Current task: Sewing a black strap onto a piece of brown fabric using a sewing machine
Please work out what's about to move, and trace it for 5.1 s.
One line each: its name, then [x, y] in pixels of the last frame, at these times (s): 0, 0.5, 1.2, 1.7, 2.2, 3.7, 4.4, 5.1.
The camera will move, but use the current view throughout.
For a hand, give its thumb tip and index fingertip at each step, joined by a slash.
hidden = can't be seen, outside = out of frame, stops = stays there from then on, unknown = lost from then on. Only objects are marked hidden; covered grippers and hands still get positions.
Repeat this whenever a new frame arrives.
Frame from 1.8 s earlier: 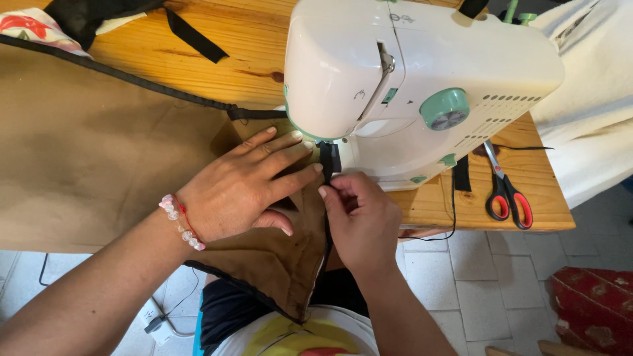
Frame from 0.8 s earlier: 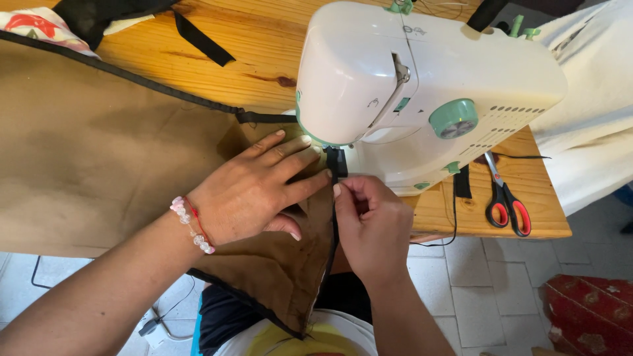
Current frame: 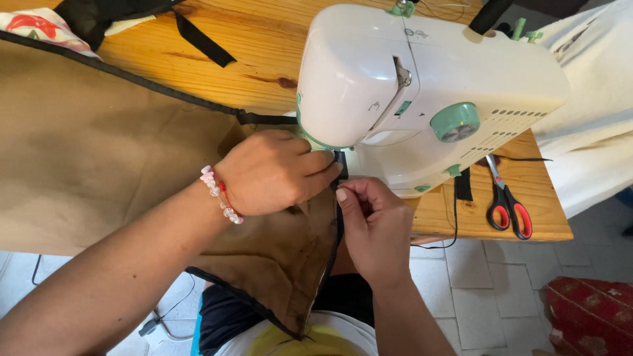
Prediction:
brown fabric with black edging: [155, 170] [158, 168] [159, 165] [158, 163] [158, 163] [157, 159] [163, 148] [169, 154]
long black strap: [337, 198] [335, 198] [334, 195] [338, 197] [338, 196] [332, 190] stops
left hand: [330, 173]/[322, 173] [336, 173]/[319, 178] [322, 174]/[326, 176] [325, 162]/[311, 175] [324, 161]/[315, 175] [305, 185]/[316, 169] [283, 115]/[283, 117] [307, 148]/[297, 144]
right hand: [347, 187]/[340, 193] [336, 193]/[342, 186] [334, 200]/[340, 183] [338, 198]/[342, 183] [337, 197]/[342, 186] [336, 201]/[329, 165] [339, 199]/[329, 167] [337, 200]/[325, 168]

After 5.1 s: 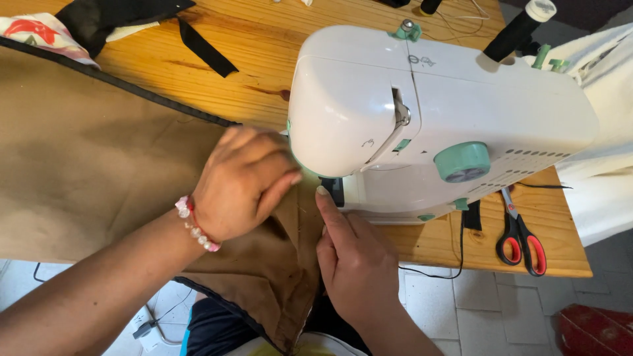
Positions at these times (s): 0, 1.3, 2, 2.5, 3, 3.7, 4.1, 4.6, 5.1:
left hand: [301, 176]/[292, 169] [298, 241]/[320, 181] [295, 248]/[319, 181] [296, 244]/[320, 181] [297, 240]/[319, 181] [288, 255]/[317, 194] [277, 259]/[318, 192] [279, 249]/[320, 191] [284, 244]/[321, 186]
right hand: [333, 229]/[321, 196] [378, 157]/[362, 160] [372, 168]/[365, 165] [368, 183]/[363, 176] [346, 226]/[347, 212] [320, 224]/[333, 210] [323, 224]/[331, 213] [324, 222]/[334, 215] [327, 214]/[339, 210]

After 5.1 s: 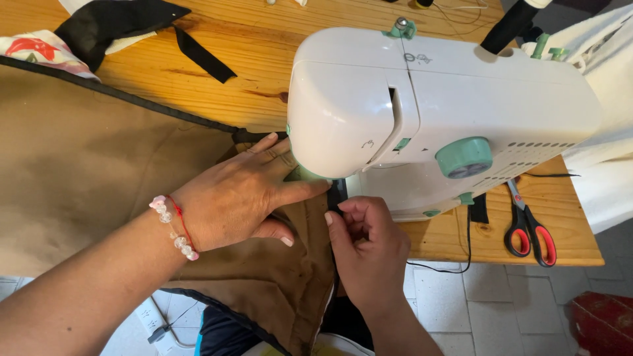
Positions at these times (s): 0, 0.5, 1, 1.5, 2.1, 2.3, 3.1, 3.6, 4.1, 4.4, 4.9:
brown fabric with black edging: [150, 184] [149, 186] [147, 206] [147, 225] [151, 230] [156, 221] [153, 219] [153, 217] [151, 225] [148, 231] [147, 230]
long black strap: [334, 215] [334, 223] [331, 228] [338, 231] [332, 237] [332, 239] [330, 233] [329, 233] [333, 239] [332, 245] [331, 250]
left hand: [289, 246]/[323, 187] [291, 245]/[322, 185] [280, 270]/[302, 203] [259, 297]/[261, 230] [313, 305]/[324, 280] [308, 296]/[323, 274] [326, 252]/[317, 252] [328, 251]/[315, 263] [323, 257]/[324, 272] [324, 253]/[320, 276] [325, 257]/[325, 262]
right hand: [331, 215]/[343, 210] [325, 235]/[354, 211] [299, 300]/[303, 291] [318, 313]/[327, 304] [324, 311]/[330, 313] [319, 312]/[323, 313] [312, 314]/[317, 325] [316, 318]/[318, 327] [302, 318]/[314, 334] [312, 327]/[315, 354] [345, 269]/[343, 266]

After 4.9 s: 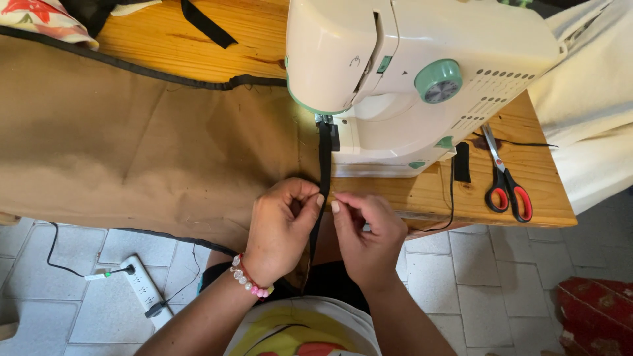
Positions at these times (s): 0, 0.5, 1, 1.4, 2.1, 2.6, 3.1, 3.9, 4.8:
brown fabric with black edging: [157, 154] [155, 154] [148, 153] [150, 148] [151, 141] [154, 136] [159, 129] [166, 124] [168, 123]
long black strap: [324, 186] [326, 177] [326, 179] [326, 176] [322, 168] [323, 166] [325, 163] [326, 161] [327, 158]
left hand: [318, 196]/[319, 202] [319, 201]/[322, 203] [321, 143]/[317, 148] [325, 144]/[321, 147] [325, 152]/[307, 157] [287, 86]/[300, 80] [289, 84]/[285, 82] [296, 79]/[296, 84] [282, 86]/[282, 83]
right hand: [336, 199]/[335, 196] [323, 179]/[332, 186] [329, 182]/[334, 188] [329, 179]/[334, 186] [322, 175]/[327, 179] [329, 181]/[330, 198] [332, 181]/[332, 197] [336, 178]/[334, 195] [319, 175]/[338, 187]

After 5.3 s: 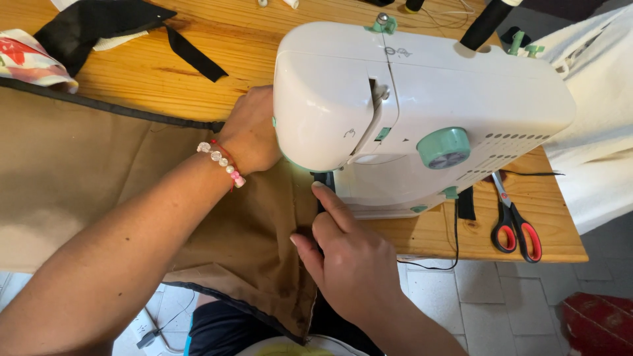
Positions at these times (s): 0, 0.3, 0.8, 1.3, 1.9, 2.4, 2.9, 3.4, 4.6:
brown fabric with black edging: [145, 184] [146, 182] [146, 180] [146, 180] [148, 181] [147, 197] [149, 204] [154, 216] [138, 214]
long black strap: [321, 213] [321, 212] [321, 210] [322, 210] [321, 211] [327, 224] [322, 235] [329, 226] [321, 226]
left hand: [273, 126]/[273, 125] [280, 122]/[275, 126] [286, 119]/[275, 122] [290, 117]/[279, 122] [286, 115]/[281, 121] [273, 149]/[274, 114] [289, 281]/[307, 259] [284, 330]/[309, 309] [324, 233]/[306, 255]
right hand: [298, 235]/[330, 248] [295, 235]/[328, 246] [289, 241]/[327, 243] [289, 241]/[328, 245] [288, 244]/[325, 251] [334, 241]/[349, 219] [303, 282]/[315, 255] [306, 302]/[317, 301] [303, 322]/[310, 332]

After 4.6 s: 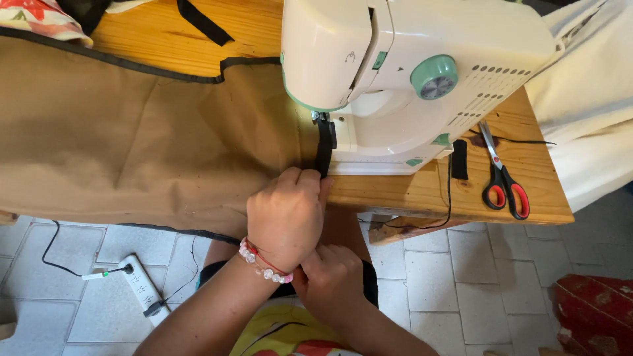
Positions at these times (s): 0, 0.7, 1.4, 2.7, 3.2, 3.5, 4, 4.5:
brown fabric with black edging: [153, 150] [149, 149] [151, 147] [164, 132] [168, 129] stops
long black strap: [321, 172] [324, 169] [319, 175] [322, 159] [325, 158] [326, 156] [327, 154] [330, 148]
left hand: [324, 177]/[308, 197] [317, 167]/[309, 189] [307, 170]/[310, 190] [303, 74]/[308, 75] [295, 77]/[299, 80] [290, 76]/[288, 81] [292, 75]/[288, 79] [297, 74]/[291, 77]
right hand: [304, 261]/[311, 269] [292, 253]/[313, 271] [345, 191]/[347, 183] [317, 159]/[315, 166] [319, 160]/[317, 165] [323, 157]/[319, 162] [323, 151]/[320, 158] [325, 146]/[316, 147]

